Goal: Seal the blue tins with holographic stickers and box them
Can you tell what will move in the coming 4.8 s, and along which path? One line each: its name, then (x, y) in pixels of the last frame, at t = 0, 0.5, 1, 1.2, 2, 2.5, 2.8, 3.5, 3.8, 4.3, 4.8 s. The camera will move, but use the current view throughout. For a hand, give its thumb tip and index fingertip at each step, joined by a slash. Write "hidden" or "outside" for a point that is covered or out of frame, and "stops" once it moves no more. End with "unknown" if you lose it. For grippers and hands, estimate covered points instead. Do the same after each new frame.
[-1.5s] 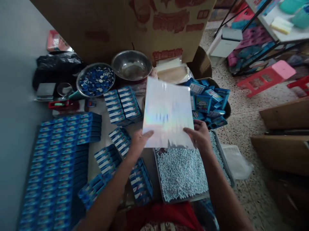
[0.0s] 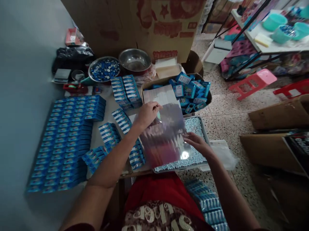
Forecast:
single holographic sticker sheet: (163, 135) (160, 145) (158, 148) (159, 148) (168, 153) (167, 156) (169, 155) (168, 154) (168, 154) (169, 153) (169, 149)
left hand: (160, 107)/(161, 110) (165, 125)/(164, 129) (170, 140)/(170, 137) (171, 137)/(171, 138) (167, 136)/(167, 134) (166, 139)/(167, 140) (162, 140)/(163, 141) (158, 141)/(158, 141) (156, 140)/(156, 138) (155, 138)/(154, 138) (153, 134)/(150, 136)
right hand: (183, 137)/(185, 134) (176, 128)/(175, 126) (174, 140)/(175, 140) (176, 140)/(176, 141) (171, 135)/(171, 138) (170, 138)/(169, 140) (171, 137)/(170, 139) (163, 139)/(163, 142) (163, 137)/(164, 141) (157, 137)/(158, 140) (154, 137)/(152, 133)

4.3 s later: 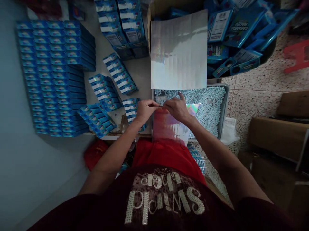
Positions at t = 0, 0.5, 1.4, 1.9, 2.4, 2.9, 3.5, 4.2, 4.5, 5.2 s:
single holographic sticker sheet: (173, 124) (173, 120) (173, 120) (170, 113) stops
holographic sticker strip: hidden hidden (157, 112) (108, 128) (95, 112) (100, 104) (106, 103) stops
holographic sticker strip: hidden hidden hidden hidden hidden hidden (96, 101) (99, 114) (99, 111) (106, 109)
left hand: (160, 105)/(159, 105) (158, 99)/(155, 101) (157, 101)/(154, 103) (134, 93)/(136, 95) (100, 109)/(105, 110) (103, 104)/(104, 104) (106, 105)/(106, 103) (100, 109)/(107, 111) (101, 109)/(103, 115) (106, 110)/(106, 112)
right hand: (163, 105)/(163, 108) (159, 103)/(157, 97) (157, 111)/(156, 110) (118, 129)/(125, 130) (101, 110)/(111, 111) (109, 100)/(115, 102) (113, 100)/(119, 101) (108, 95)/(116, 98) (103, 103)/(115, 100) (115, 106)/(118, 104)

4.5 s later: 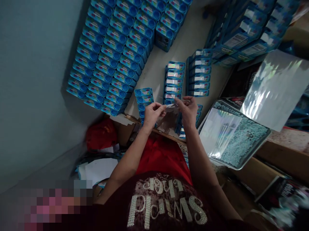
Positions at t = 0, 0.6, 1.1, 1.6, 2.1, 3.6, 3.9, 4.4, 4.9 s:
holographic sticker strip: hidden hidden hidden hidden hidden (220, 139) (189, 127) (148, 117) (142, 106)
left hand: (168, 103)/(163, 108) (162, 103)/(160, 104) (161, 101)/(161, 99) unknown
right hand: (176, 99)/(184, 100) (174, 102)/(179, 102) (176, 103)/(179, 100) (184, 119)/(184, 115) (223, 129)/(220, 126) (224, 142)/(222, 142) (195, 129)/(195, 128) (152, 115)/(157, 115) (146, 102)/(150, 105)

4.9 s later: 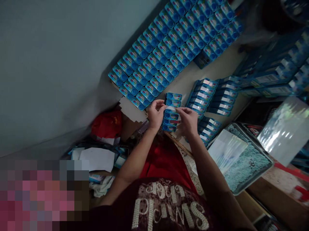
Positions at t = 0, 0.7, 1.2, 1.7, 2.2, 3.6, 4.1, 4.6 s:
holographic sticker strip: (170, 108) (170, 96) (171, 96) stops
holographic sticker strip: hidden hidden hidden hidden (174, 111) (173, 103) stops
left hand: (165, 104)/(164, 101) (164, 95)/(168, 93) (166, 94)/(169, 91) (164, 97)/(165, 96) (172, 110)/(168, 113) (164, 102)/(163, 101) (171, 100)/(171, 96) unknown
right hand: (176, 106)/(176, 110) (175, 95)/(174, 98) (174, 96)/(179, 97) (181, 95)/(184, 99) (181, 96)/(182, 103) unknown

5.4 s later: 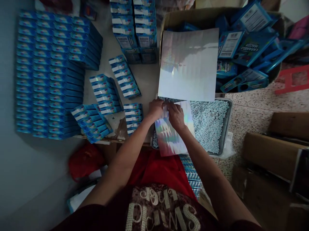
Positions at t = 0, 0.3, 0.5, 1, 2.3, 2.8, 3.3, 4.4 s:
single holographic sticker sheet: (174, 128) (174, 130) (175, 129) (171, 130) (147, 131) stops
holographic sticker strip: hidden hidden (168, 114) (164, 123) (88, 121) (90, 121) (87, 120) (83, 122)
holographic sticker strip: hidden hidden hidden (168, 135) hidden hidden hidden (86, 129)
left hand: (164, 104)/(164, 106) (164, 105)/(164, 107) (165, 105)/(165, 107) (155, 102)/(161, 111) (82, 123)/(85, 125) (86, 122)/(89, 124) (91, 123)/(90, 125) (86, 128)/(87, 131)
right hand: (170, 111)/(167, 104) (172, 117)/(167, 110) (169, 115)/(169, 114) (169, 125)/(171, 127) (91, 118)/(98, 118) (93, 118)/(99, 119) (90, 115)/(100, 115) (89, 124)/(95, 121)

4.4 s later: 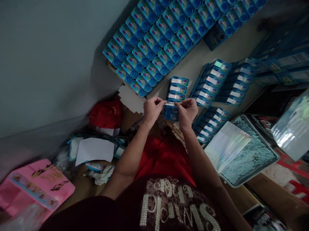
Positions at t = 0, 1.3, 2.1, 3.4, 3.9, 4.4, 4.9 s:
single holographic sticker sheet: (227, 146) (237, 154) (221, 149) (218, 150) (217, 148) (215, 145) (225, 147)
holographic sticker strip: hidden hidden hidden hidden (233, 139) (238, 152) (238, 146)
left hand: (166, 101)/(164, 104) (226, 130)/(229, 128) (232, 128)/(230, 126) (235, 131)/(231, 131) (238, 131)/(234, 130) (238, 129)/(236, 128) (240, 140)/(226, 140)
right hand: (177, 102)/(184, 103) (226, 144)/(224, 141) (233, 134)/(234, 128) (234, 139)/(232, 136) (232, 141)/(229, 140) (242, 154)/(238, 154) (250, 154)/(242, 154)

